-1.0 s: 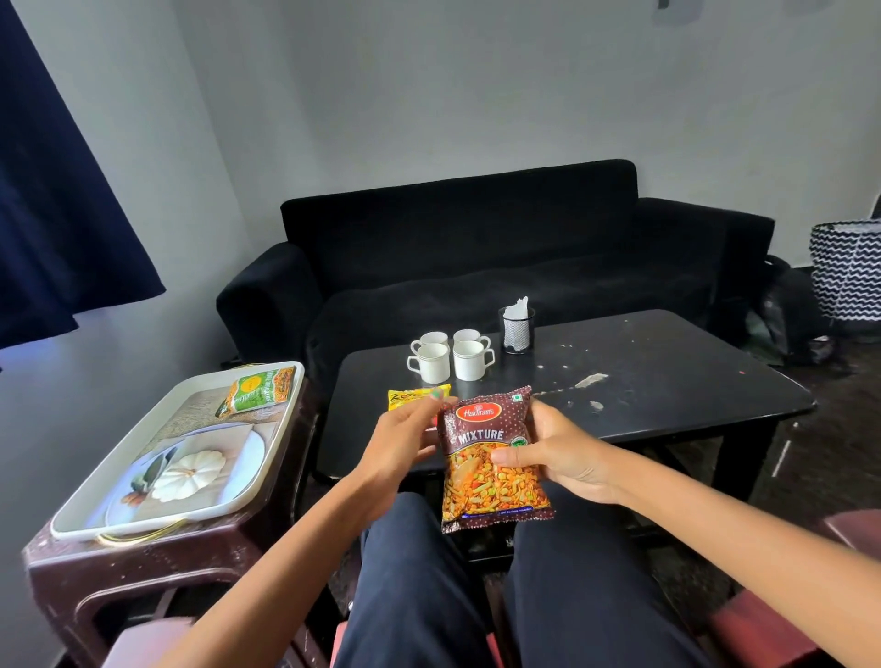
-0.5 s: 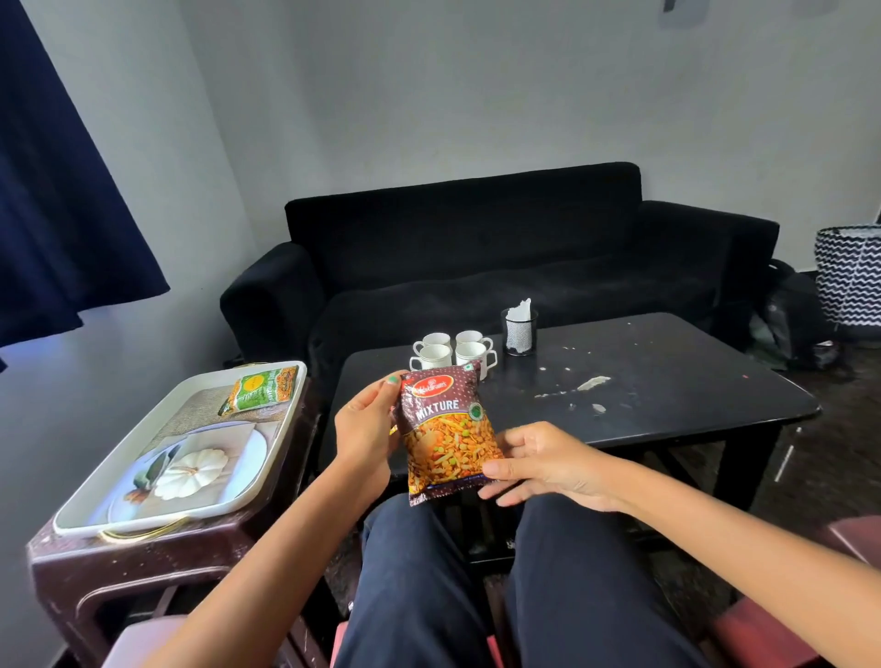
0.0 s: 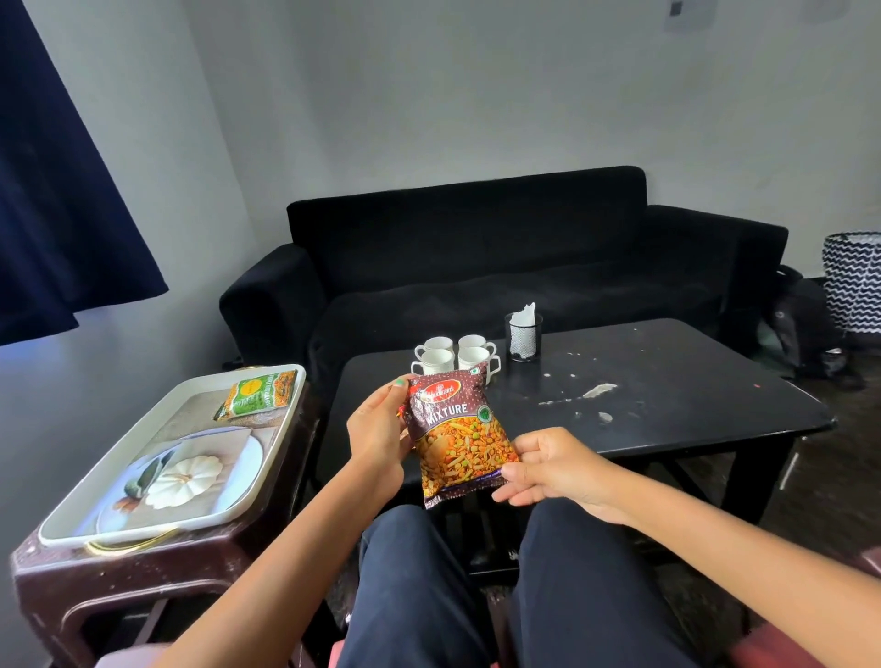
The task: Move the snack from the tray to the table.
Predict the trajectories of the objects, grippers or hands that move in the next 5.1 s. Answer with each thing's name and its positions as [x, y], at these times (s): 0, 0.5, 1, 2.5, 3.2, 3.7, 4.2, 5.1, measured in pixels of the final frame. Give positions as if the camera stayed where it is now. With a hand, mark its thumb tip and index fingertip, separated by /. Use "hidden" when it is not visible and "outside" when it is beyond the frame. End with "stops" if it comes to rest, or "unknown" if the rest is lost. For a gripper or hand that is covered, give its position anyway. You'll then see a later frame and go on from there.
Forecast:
maroon Mixture snack packet: [457, 435] [495, 441] [498, 433] [451, 412] stops
green and orange snack packet: [257, 394] [257, 394] [257, 394] [257, 394] [257, 394] [257, 394] [255, 399] [383, 361]
left hand: [404, 385]/[418, 378] [454, 387]/[465, 389] [492, 454]/[475, 428] [423, 437]/[409, 401] [276, 409]/[254, 396] [265, 434]/[239, 419] [256, 418]/[246, 419] [378, 364]/[388, 362]
right hand: [498, 470]/[489, 466] [492, 421]/[498, 421] [518, 412]/[536, 398] [450, 424]/[470, 389] [352, 415]/[344, 402] [258, 411]/[261, 367] [265, 407]/[264, 378] [382, 376]/[391, 349]

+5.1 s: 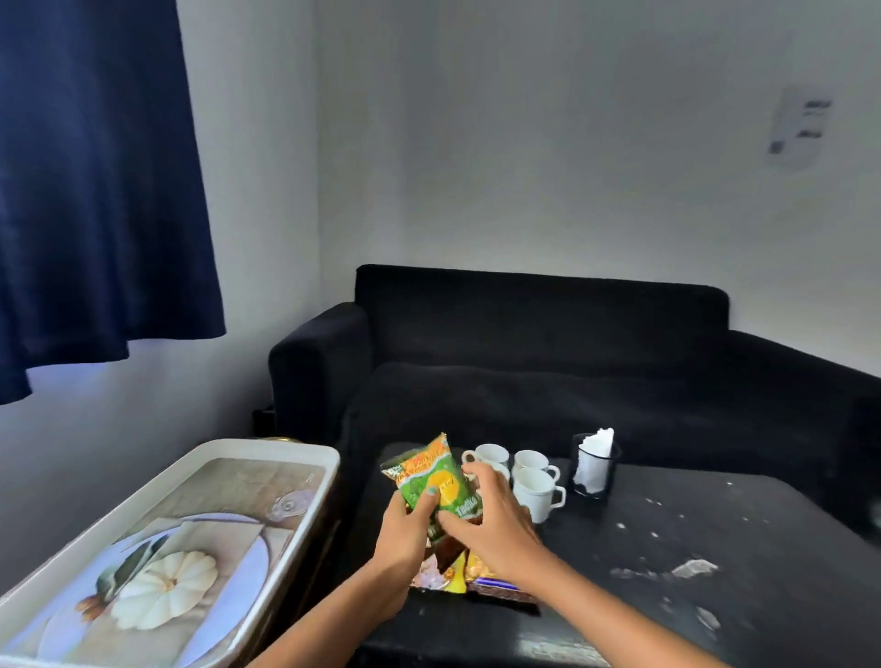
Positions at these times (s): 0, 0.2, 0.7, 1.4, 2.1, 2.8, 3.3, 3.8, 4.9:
green and orange snack packet: [438, 488] [498, 522] [592, 582] [585, 578] [580, 563] [580, 563] [575, 557] [575, 557] hidden
left hand: [433, 492]/[445, 492] [494, 529]/[501, 532] [551, 633]/[525, 581] [525, 596]/[521, 555] [540, 586]/[523, 533] [523, 569]/[508, 523] [535, 574]/[524, 530] [537, 576]/[520, 529] [496, 417]/[483, 394]
right hand: [437, 513]/[452, 475] [489, 558]/[499, 525] [582, 587]/[604, 590] [585, 612]/[608, 571] [567, 589]/[597, 552] [581, 571]/[614, 551] [571, 557]/[584, 531] [564, 565]/[574, 537] [534, 434]/[545, 411]

